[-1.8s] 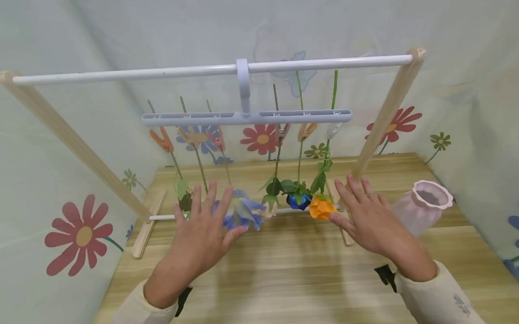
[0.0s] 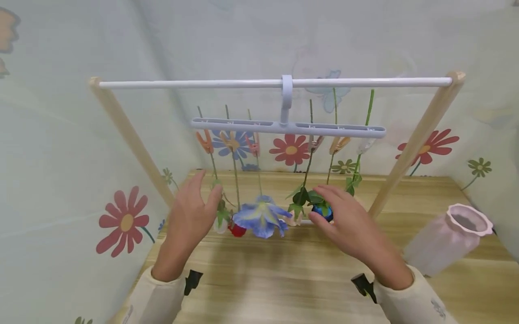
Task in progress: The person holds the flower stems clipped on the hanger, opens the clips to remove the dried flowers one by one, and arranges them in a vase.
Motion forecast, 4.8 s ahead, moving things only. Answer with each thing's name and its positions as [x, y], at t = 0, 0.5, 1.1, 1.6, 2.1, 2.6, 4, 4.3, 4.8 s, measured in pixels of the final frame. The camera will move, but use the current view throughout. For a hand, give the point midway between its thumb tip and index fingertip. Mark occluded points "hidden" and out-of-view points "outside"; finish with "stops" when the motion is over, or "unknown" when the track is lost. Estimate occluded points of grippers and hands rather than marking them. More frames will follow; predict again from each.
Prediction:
white rose with leafy stem: [221, 202] [221, 202] [213, 190] [213, 194] [214, 196] [212, 197] [215, 196] [209, 191] [195, 191]
left hand: [209, 177] [208, 167] [214, 163] [211, 165] [212, 165] [211, 168] [206, 169] [201, 170] [192, 170]
right hand: [304, 200] [258, 183] [216, 157] [203, 148] [201, 147] [202, 147] [198, 141] stops

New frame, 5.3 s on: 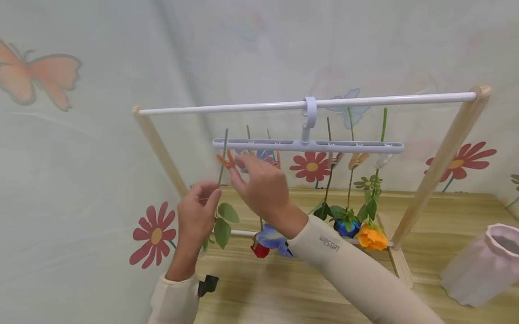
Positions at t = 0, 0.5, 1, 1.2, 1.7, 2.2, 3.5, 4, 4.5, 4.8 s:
white rose with leafy stem: [217, 211] [204, 227] [217, 231] [222, 230] [226, 225] [234, 218] [459, 140] outside outside outside
orange clothes clip: [226, 162] [222, 174] stops
left hand: [217, 187] [249, 198] [268, 209] [273, 213] [278, 217] [283, 220] [253, 194] stops
right hand: [231, 164] [253, 187] [274, 204] [278, 207] [284, 212] [291, 207] [447, 185] outside outside outside

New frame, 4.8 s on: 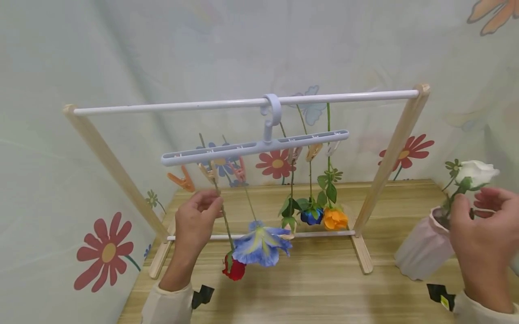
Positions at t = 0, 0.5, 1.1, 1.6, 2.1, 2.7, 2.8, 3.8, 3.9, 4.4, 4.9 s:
right hand: [460, 187] [387, 179] [325, 177] [274, 180] [224, 178] [205, 172] [205, 171] [205, 169] [205, 169] [206, 170] [201, 167]

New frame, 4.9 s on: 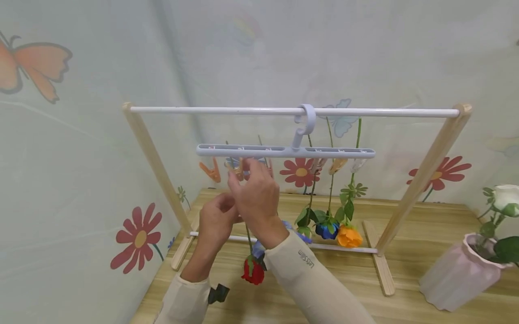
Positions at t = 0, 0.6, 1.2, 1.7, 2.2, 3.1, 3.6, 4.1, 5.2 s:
red rose with stem: [247, 229] [245, 237] [241, 239] [237, 236] [237, 219] [235, 224] [244, 220] [251, 208] [380, 173]
peach clothes clip: [237, 169] [237, 169] [239, 167] [252, 154] stops
left hand: [240, 199] [238, 209] [236, 215] [238, 211] [252, 206] [274, 214] [280, 221] [285, 220] [261, 185]
right hand: [232, 167] [234, 166] [239, 167] [268, 177] [278, 192] [277, 213] [285, 219] [293, 214] [387, 205]

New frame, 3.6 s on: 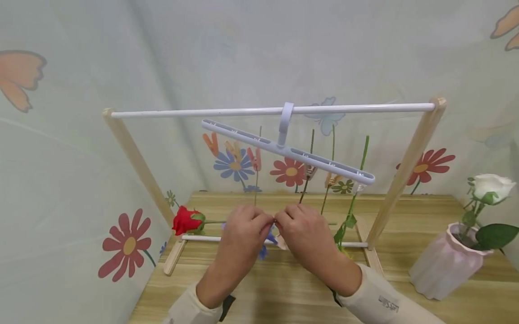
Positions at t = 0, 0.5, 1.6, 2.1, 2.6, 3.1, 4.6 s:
red rose with stem: [231, 221] [238, 209] [362, 169] [478, 146] [517, 147] [465, 205] [465, 205]
blue iris with stem: [264, 230] [264, 230] [264, 230] [257, 209] [257, 210] [261, 214] [262, 225]
left hand: [268, 221] [273, 220] [250, 185] [253, 182] [255, 183] [257, 186] [256, 196]
right hand: [273, 218] [281, 213] [371, 200] [451, 186] [480, 179] [483, 186] [306, 178]

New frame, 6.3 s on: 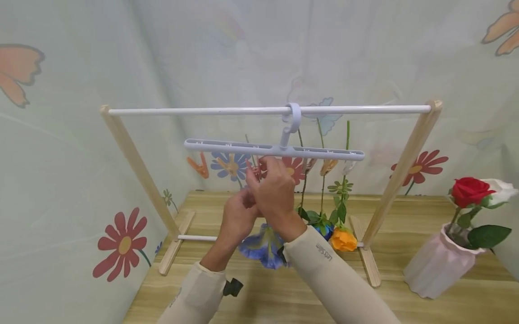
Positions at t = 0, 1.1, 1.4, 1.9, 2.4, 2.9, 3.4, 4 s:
blue iris with stem: [267, 228] [266, 230] [263, 234] [254, 241] [250, 249] [244, 251] [224, 236] [219, 227]
left hand: [259, 199] [259, 201] [260, 203] [258, 211] [257, 219] [256, 221] [253, 216] [254, 216]
right hand: [249, 164] [249, 167] [248, 166] [248, 165] [251, 168] [258, 181] [260, 202] [264, 213]

